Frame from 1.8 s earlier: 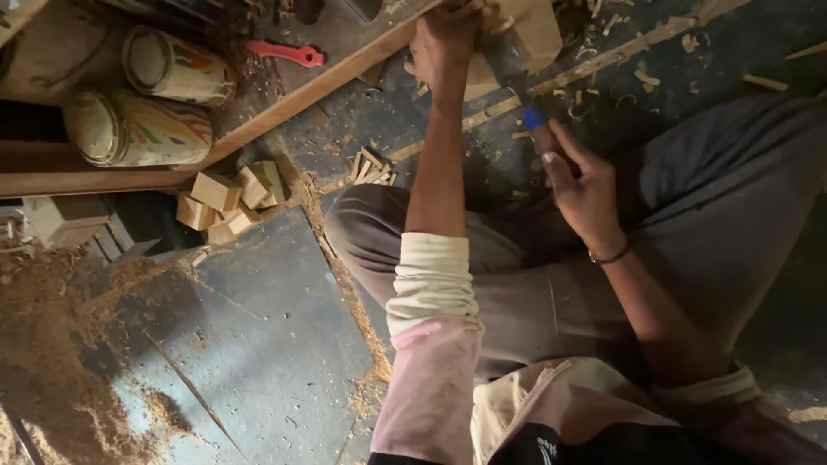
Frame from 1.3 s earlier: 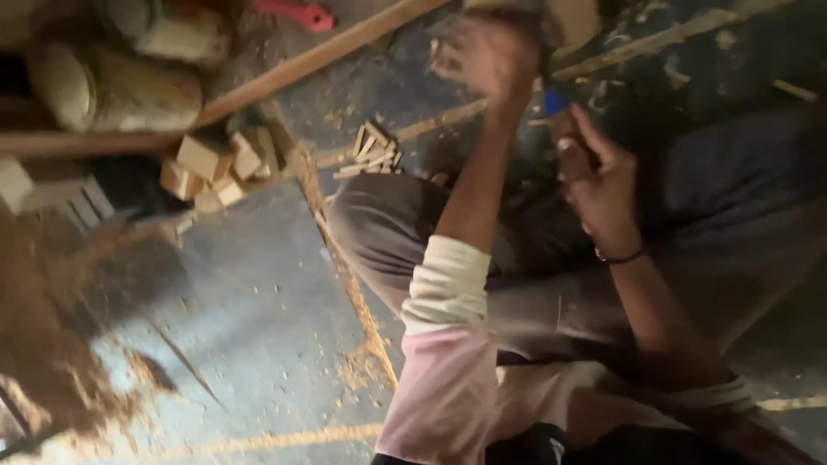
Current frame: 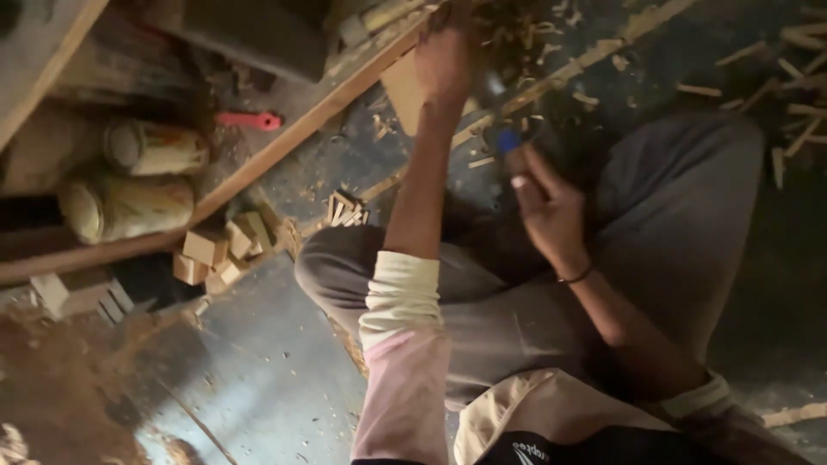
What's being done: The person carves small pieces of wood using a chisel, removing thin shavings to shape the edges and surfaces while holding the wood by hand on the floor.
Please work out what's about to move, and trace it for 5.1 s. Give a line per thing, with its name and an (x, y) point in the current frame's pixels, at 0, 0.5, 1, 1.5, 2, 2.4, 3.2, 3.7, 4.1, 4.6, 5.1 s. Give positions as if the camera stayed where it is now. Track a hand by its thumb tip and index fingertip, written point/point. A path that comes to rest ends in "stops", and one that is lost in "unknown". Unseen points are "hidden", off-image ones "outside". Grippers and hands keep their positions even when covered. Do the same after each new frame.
wide chisel with blue collar and wooden handle: (508, 138) (483, 150) (487, 157) (470, 147) (476, 155) (465, 146) (484, 155) (465, 134) (481, 135) (509, 117) (508, 122)
small wooden peg: hidden hidden hidden hidden hidden (551, 122) (519, 185) (509, 142) (446, 82) (428, 40) hidden
left hand: (468, 30)/outside (486, 20)/(483, 10) (528, 37)/(543, 15) (516, 53)/(504, 48) (547, 27)/(550, 14) (561, 144)/(573, 97) (563, 188)/(565, 184) (534, 166)/(550, 148) (444, 100)/(447, 90) (431, 59)/(422, 61) (417, 56)/(415, 64)
right hand: (521, 178)/(530, 150) (489, 190)/(498, 154) (485, 188)/(490, 152) (483, 188)/(483, 163) (476, 183)/(482, 146) (494, 172)/(490, 145) (570, 201)/(593, 187) (488, 159)/(476, 149) (496, 168)/(498, 140) (518, 154)/(525, 123) (516, 157)/(527, 124)

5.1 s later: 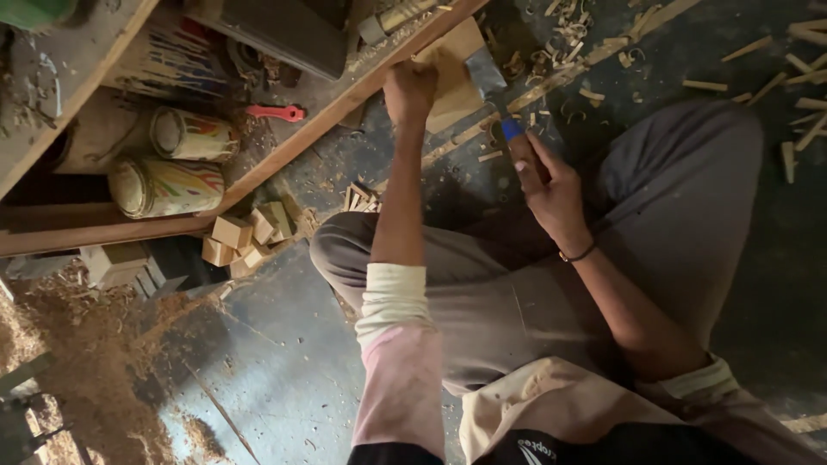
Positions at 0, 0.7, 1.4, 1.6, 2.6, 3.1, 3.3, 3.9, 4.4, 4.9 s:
wide chisel with blue collar and wooden handle: (510, 128) (483, 136) (486, 136) (478, 137) (520, 124) (484, 135) (483, 137) (473, 132) (518, 107) (504, 124)
left hand: (430, 69)/(428, 76) (426, 42)/(415, 60) (448, 83)/(411, 85) (450, 84)/(407, 84) (437, 50)/(424, 54) (422, 52)/(400, 54) (442, 77)/(400, 85) (446, 84)/(411, 90) (435, 61)/(414, 59) (446, 59)/(432, 64)
right hand: (517, 161)/(529, 131) (497, 171)/(503, 140) (496, 159)/(496, 133) (489, 160)/(489, 130) (529, 160)/(535, 126) (500, 166)/(500, 135) (501, 170)/(501, 138) (483, 154)/(483, 129) (528, 143)/(534, 110) (518, 159)/(521, 128)

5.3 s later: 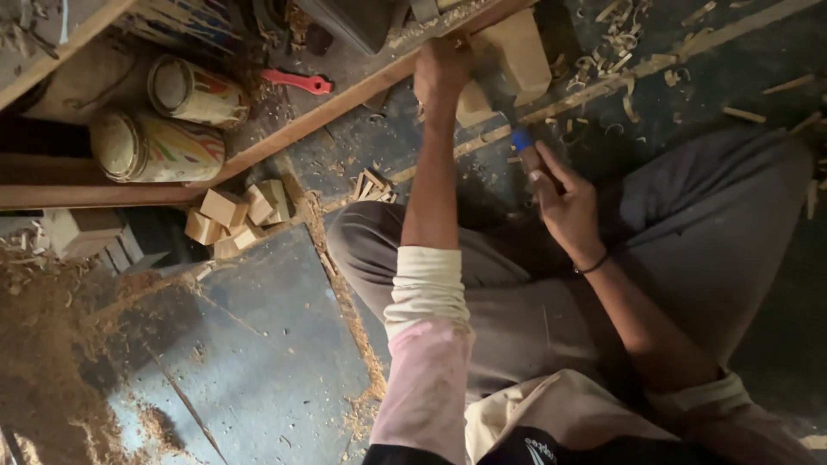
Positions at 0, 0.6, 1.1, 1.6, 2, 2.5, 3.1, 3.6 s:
wide chisel with blue collar and wooden handle: (521, 138) (507, 137) (557, 109) (511, 132) (550, 114) (554, 119) (562, 122) (539, 121)
small wooden peg: (473, 50) (475, 57) (467, 52) (501, 100) (592, 171) (647, 214) (654, 208) (717, 193)
left hand: (465, 38)/(459, 35) (467, 75)/(439, 79) (478, 68)/(450, 68) (494, 116)/(498, 96) (557, 200)/(581, 193) (628, 226)/(661, 205) (632, 215)/(648, 203) (702, 202)/(713, 186)
right hand: (536, 177)/(538, 146) (515, 164)/(518, 133) (565, 149)/(572, 121) (526, 162)/(533, 135) (555, 146)/(570, 121) (562, 166)/(564, 123) (564, 172)/(548, 135) (578, 183)/(549, 140)

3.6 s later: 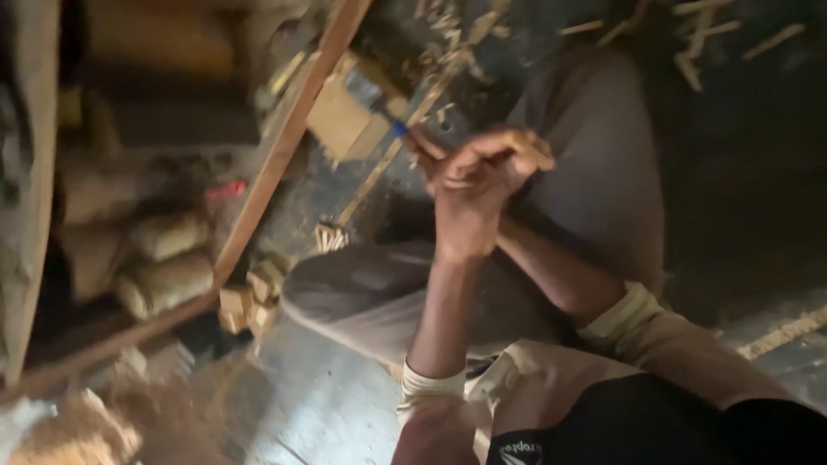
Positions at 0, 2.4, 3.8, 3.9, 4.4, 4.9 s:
wide chisel with blue collar and wooden handle: (398, 128) hidden (354, 141) (380, 125) (391, 137) (401, 72)
left hand: (526, 159)/(524, 142) (295, 411)/(297, 371) outside outside (293, 359)/(290, 341) (408, 312)/(394, 306)

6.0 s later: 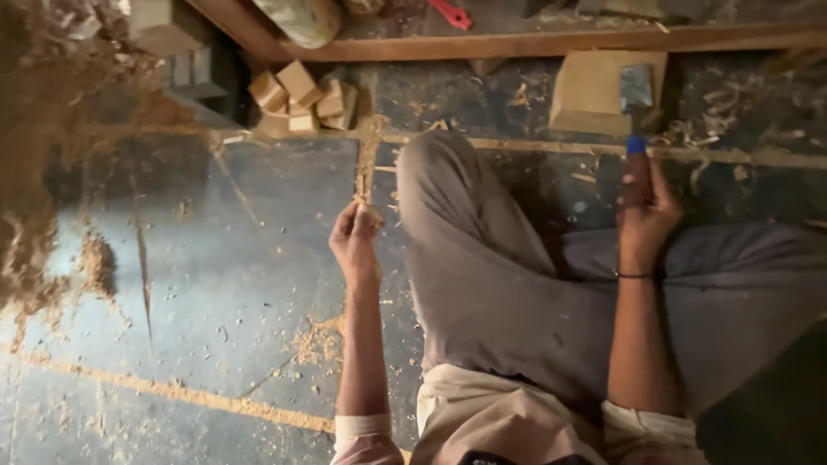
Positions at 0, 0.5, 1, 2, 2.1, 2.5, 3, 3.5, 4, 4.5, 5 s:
wide chisel with blue collar and wooden handle: (636, 145) (637, 142) (674, 142) (640, 146) (634, 142) (646, 138) (679, 117) (681, 157) (685, 160) (636, 163) (630, 160)
small wooden peg: (370, 213) (565, 177) (699, 41) (668, 39) (669, 39) (669, 39) (669, 39) (675, 48) (758, 207) (741, 154) (723, 99)
left hand: (364, 208)/(366, 201) (504, 194)/(502, 173) (618, 66)/(614, 64) (610, 65)/(576, 38) (606, 72)/(568, 46) (637, 82)/(577, 68) (616, 66)/(595, 56) (638, 64)/(624, 57) (624, 70)/(614, 70) (737, 168)/(729, 162) (738, 230)/(753, 228)
right hand: (631, 174)/(650, 154) (636, 176)/(652, 157) (668, 174)/(686, 161) (632, 180)/(652, 160) (627, 177)/(647, 156) (637, 168)/(656, 144) (671, 155)/(685, 134) (676, 188)/(689, 171) (679, 190)/(691, 173) (633, 196)/(639, 187) (621, 193)/(631, 173)

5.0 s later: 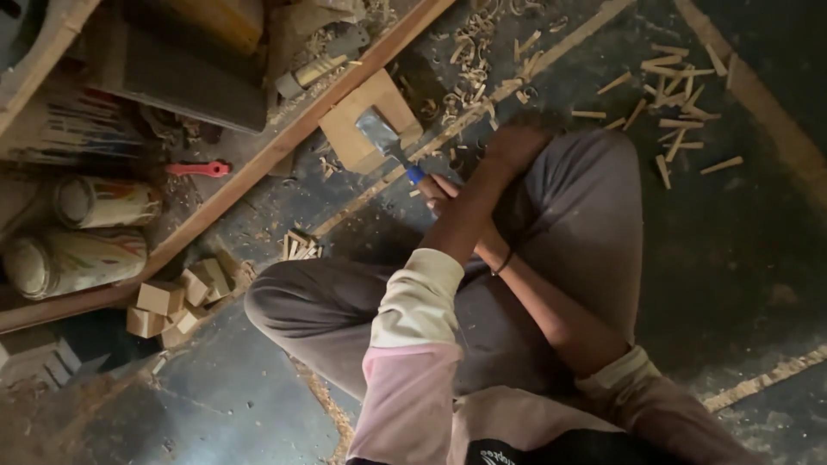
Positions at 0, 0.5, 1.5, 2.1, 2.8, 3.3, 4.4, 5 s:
wide chisel with blue collar and wooden handle: (415, 174) (420, 169) (426, 164) (426, 164) (410, 183) (408, 180) (411, 190) (411, 192)
small wooden peg: (410, 109) (356, 85) (352, 105) (353, 103) (346, 108) (350, 116) stops
left hand: (545, 142)/(556, 129) (383, 120)/(379, 114) (364, 113)/(354, 118) (359, 106)/(352, 120) (349, 104)/(338, 115) (364, 126)/(326, 135) (367, 144)/(334, 155) (366, 143)/(330, 154)
right hand: (430, 204)/(427, 180) (435, 199)/(440, 174) (436, 195)/(442, 163) (438, 199)/(441, 167) (427, 209)/(428, 182) (420, 203)/(422, 177) (427, 219)/(428, 193) (426, 219)/(427, 192)

